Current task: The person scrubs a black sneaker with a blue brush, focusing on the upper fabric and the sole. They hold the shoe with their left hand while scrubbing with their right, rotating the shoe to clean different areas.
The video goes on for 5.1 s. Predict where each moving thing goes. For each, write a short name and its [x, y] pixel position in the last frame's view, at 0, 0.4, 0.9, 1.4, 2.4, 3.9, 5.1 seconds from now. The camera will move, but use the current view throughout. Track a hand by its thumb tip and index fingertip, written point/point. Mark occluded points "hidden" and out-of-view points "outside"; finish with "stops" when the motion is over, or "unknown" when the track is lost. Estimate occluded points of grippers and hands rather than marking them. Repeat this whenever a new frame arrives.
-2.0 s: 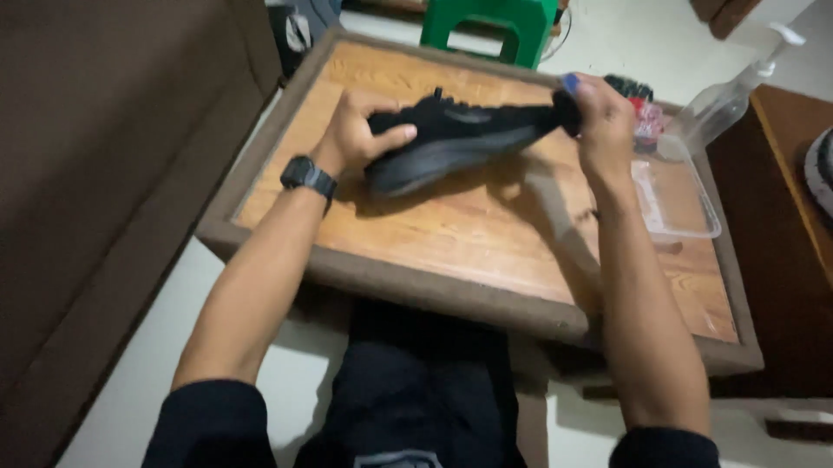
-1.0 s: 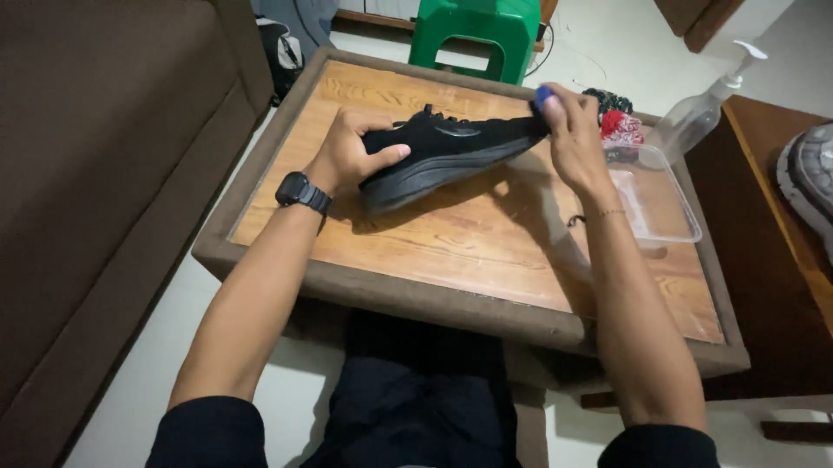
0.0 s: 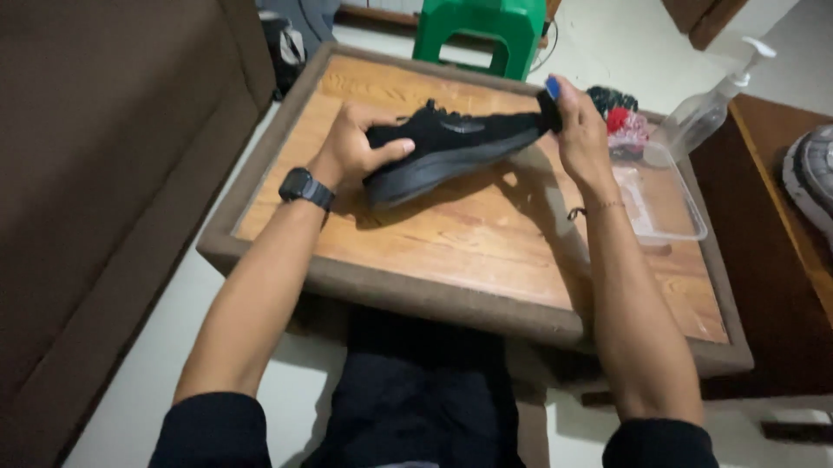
blue scrub brush: [553, 101] [543, 117] [547, 113] [569, 133] [552, 135] [548, 125] [542, 129]
left hand: [405, 148]/[401, 129] [403, 148]/[398, 134] [402, 146]/[390, 139] [410, 164]/[396, 152] [405, 158]/[398, 146] [399, 141]/[389, 132] [406, 136]/[388, 139]
right hand: [566, 91]/[550, 81] [541, 122]/[532, 92] [548, 121]/[541, 90] [560, 140]/[557, 106] [530, 144]/[539, 111] [521, 141]/[539, 97] [511, 148]/[528, 107]

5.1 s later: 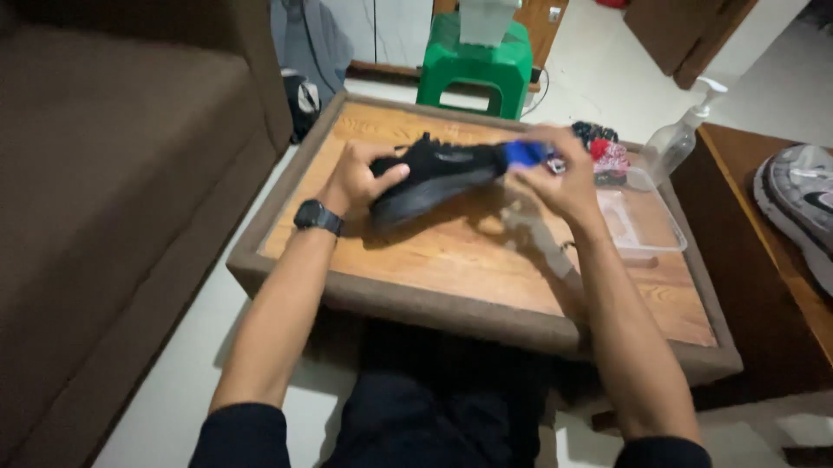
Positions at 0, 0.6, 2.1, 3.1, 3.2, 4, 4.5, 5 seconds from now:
right hand: [504, 174]/[518, 137] [496, 160]/[517, 132] [505, 169]/[512, 138] [495, 182]/[499, 146] [503, 166]/[510, 134] stops

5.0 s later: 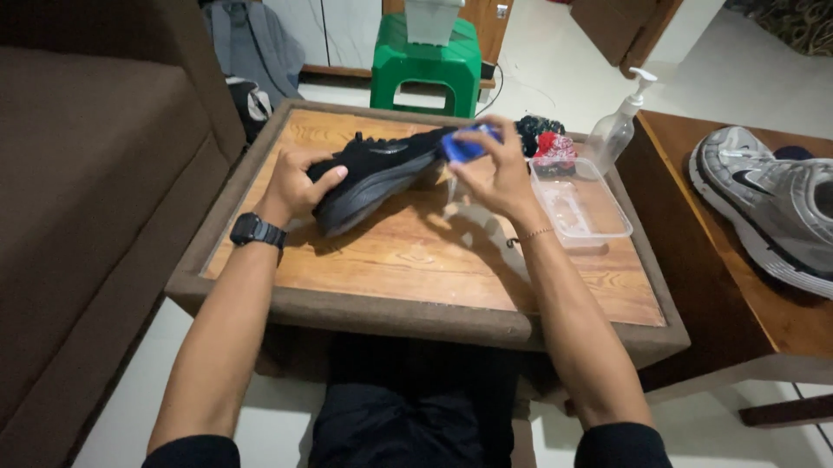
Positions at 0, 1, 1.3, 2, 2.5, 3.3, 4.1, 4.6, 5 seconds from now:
black sneaker with gray sole: [380, 173] [382, 172] [383, 174] [382, 173] [381, 170] [384, 171] [401, 211] [378, 207] [384, 204]
blue scrub brush: [470, 143] [462, 143] [467, 139] [462, 140] [511, 125] [468, 149] [467, 148] [483, 161] [488, 152]
left hand: [346, 167]/[335, 174] [349, 167]/[336, 170] [350, 168]/[339, 170] [350, 169]/[340, 170] [349, 166]/[337, 171] [357, 169]/[341, 167] [372, 195]/[369, 205] [376, 189]/[371, 199] [343, 174]/[343, 177]
right hand: [447, 167]/[452, 136] [443, 169]/[444, 137] [453, 155]/[457, 125] [461, 155]/[457, 125] [498, 145]/[512, 109] [466, 166]/[460, 136] [464, 163]/[458, 139] [480, 177]/[471, 152] [483, 167]/[476, 143]

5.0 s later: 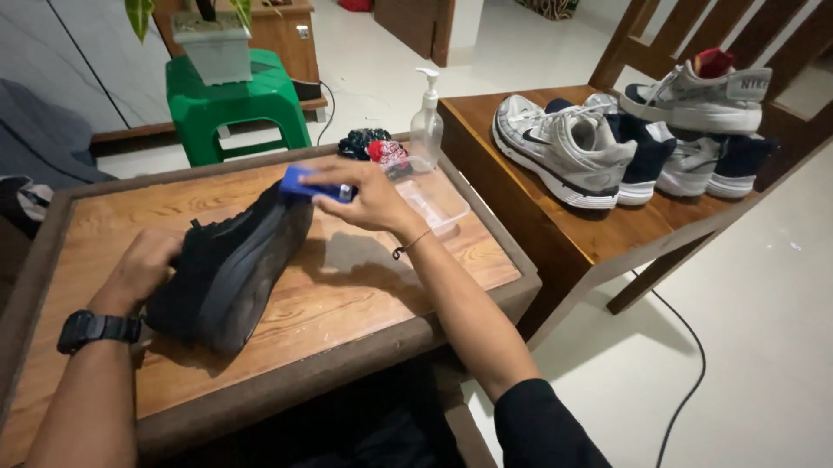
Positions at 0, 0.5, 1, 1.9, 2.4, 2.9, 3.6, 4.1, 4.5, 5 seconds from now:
black sneaker with gray sole: [241, 266] [235, 259] [261, 264] [267, 254] [273, 253] [260, 259] outside [308, 415] stops
blue scrub brush: [316, 186] [307, 192] [324, 187] [321, 185] [329, 184] [323, 192] [407, 459] [371, 431] [370, 460] [402, 441]
left hand: [177, 254]/[179, 257] [196, 243]/[201, 225] [222, 247]/[227, 243] [243, 247]/[232, 223] [249, 248]/[242, 213] [231, 245]/[247, 224] [269, 467]/[282, 418] [258, 406]/[273, 380] [267, 416]/[282, 386] [266, 409]/[286, 374]
right hand: [318, 202]/[301, 181] [308, 213]/[294, 187] [325, 203]/[312, 183] [325, 199]/[312, 179] [328, 197]/[314, 174] [324, 204]/[307, 180] outside/[407, 467] [380, 454]/[367, 440] outside outside/[402, 451]

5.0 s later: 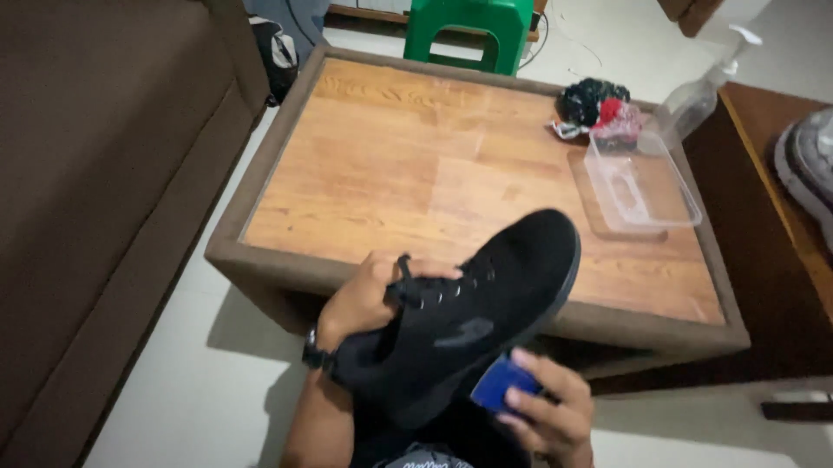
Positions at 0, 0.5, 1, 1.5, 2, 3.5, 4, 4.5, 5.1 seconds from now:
black sneaker with gray sole: [458, 322] [455, 304] [452, 281] [450, 319] [449, 324] stops
blue scrub brush: [508, 386] [514, 361] [525, 320] [503, 371] [486, 381] [560, 327] [640, 167] [594, 295] [531, 335]
left hand: [427, 294]/[456, 275] [427, 281]/[448, 261] [426, 272]/[436, 244] [417, 298]/[438, 276] [415, 298]/[438, 277] [408, 293]/[437, 276] [412, 303]/[435, 283] [411, 296]/[435, 277] [413, 301]/[436, 276]
right hand: [500, 414]/[507, 394] [511, 392]/[507, 368] [514, 347]/[520, 325] [498, 404]/[500, 372] [482, 415]/[485, 385] [540, 347]/[567, 324] [637, 190]/[644, 154] [613, 315]/[606, 291] [539, 348]/[529, 341]

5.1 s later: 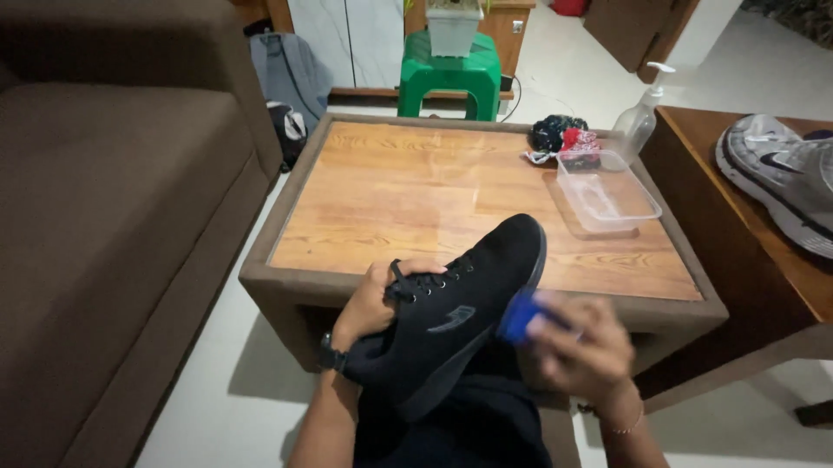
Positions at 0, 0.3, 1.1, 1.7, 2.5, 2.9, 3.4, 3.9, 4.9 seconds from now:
black sneaker with gray sole: [450, 315] [450, 313] [451, 315] [454, 308] [459, 306] [456, 318] [459, 309] [466, 299] [467, 305]
blue scrub brush: [531, 320] [545, 311] [615, 196] [516, 337] [498, 359] [479, 386] [504, 370] [494, 364] [535, 343]
left hand: [422, 297]/[440, 272] [422, 298]/[441, 273] [422, 297]/[444, 268] [428, 302]/[448, 268] [435, 299]/[448, 269] [418, 305]/[433, 282] [406, 286]/[428, 268] [403, 281]/[441, 258] [408, 280]/[411, 279]
right hand: [541, 333]/[529, 323] [541, 330]/[543, 307] [621, 205]/[615, 196] [511, 366]/[510, 354] [486, 386]/[491, 363] [490, 422]/[470, 401] [513, 385]/[494, 376] [491, 382]/[483, 365] [523, 369]/[528, 342]

